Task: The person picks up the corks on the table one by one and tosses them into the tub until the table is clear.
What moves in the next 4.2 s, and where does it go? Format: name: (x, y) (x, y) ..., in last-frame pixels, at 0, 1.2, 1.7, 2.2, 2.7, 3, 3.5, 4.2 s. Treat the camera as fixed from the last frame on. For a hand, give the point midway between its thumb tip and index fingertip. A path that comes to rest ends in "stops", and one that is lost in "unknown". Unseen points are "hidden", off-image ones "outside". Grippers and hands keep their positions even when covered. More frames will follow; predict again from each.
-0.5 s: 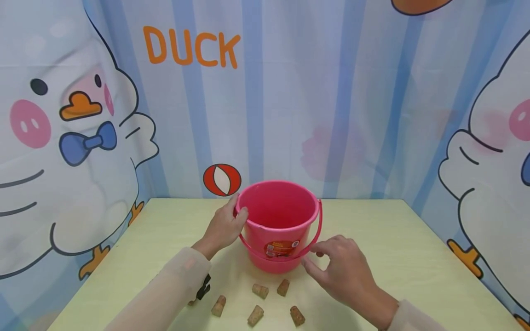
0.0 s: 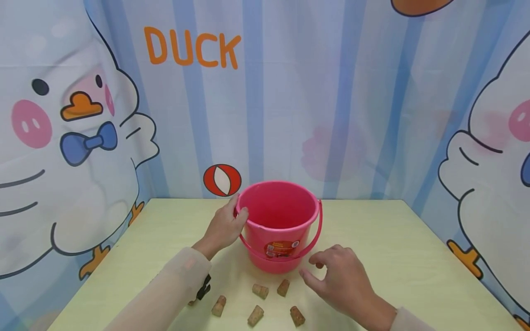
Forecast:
right hand: (299, 261) (292, 287) (292, 295) (292, 299) stops

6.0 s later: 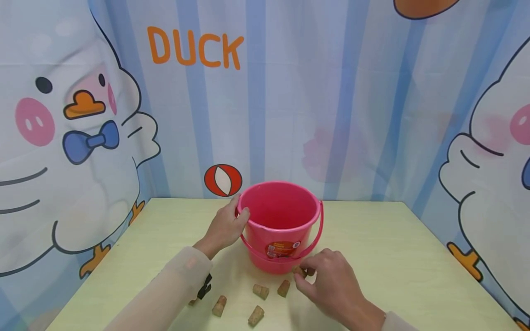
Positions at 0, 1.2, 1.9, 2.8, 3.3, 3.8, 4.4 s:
brown cork: (299, 271) (300, 246) (301, 230) (299, 216) (296, 212) (294, 212) (288, 222)
right hand: (291, 265) (295, 243) (296, 229) (294, 215) (292, 213) stops

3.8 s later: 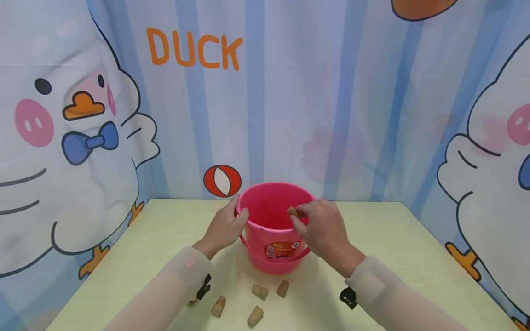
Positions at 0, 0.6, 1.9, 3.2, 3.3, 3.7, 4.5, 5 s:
brown cork: (292, 212) (287, 222) hidden hidden hidden hidden hidden hidden
right hand: (289, 214) (288, 212) (292, 215) (295, 226) (296, 227) (294, 234) (291, 249) (288, 256)

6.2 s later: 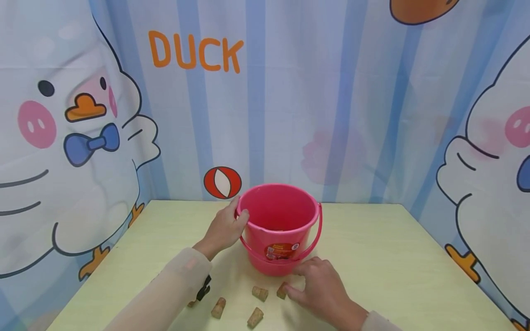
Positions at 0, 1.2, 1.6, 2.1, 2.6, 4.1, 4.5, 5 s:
brown cork: (282, 291) (283, 289) (283, 289) (283, 289) (283, 289) (282, 272) (284, 262) (285, 253)
right hand: (281, 268) (284, 282) (284, 282) (281, 285) (280, 284) (277, 268) (279, 259) (279, 248)

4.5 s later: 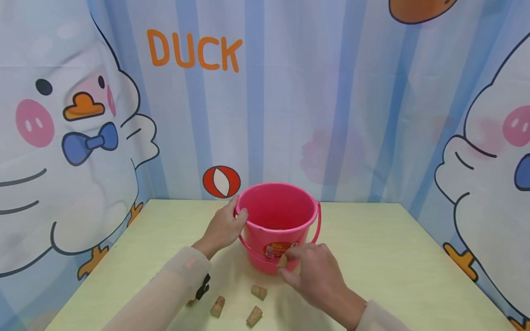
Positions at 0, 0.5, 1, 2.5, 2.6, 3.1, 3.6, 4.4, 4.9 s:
brown cork: (282, 261) (284, 252) (285, 242) (288, 213) (288, 212) (288, 211) hidden hidden hidden
right hand: (278, 258) (278, 247) (281, 238) (285, 215) (285, 214) (285, 214) (286, 211) (294, 203) (299, 199)

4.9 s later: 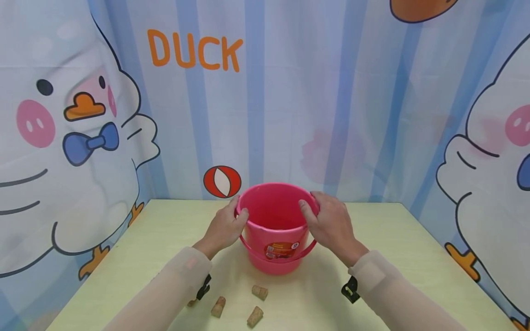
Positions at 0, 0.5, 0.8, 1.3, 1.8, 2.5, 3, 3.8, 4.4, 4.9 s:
left hand: (247, 199) (247, 199) (246, 199) (247, 199) (247, 199) (247, 198) (244, 198) (237, 209) (236, 218) (229, 225)

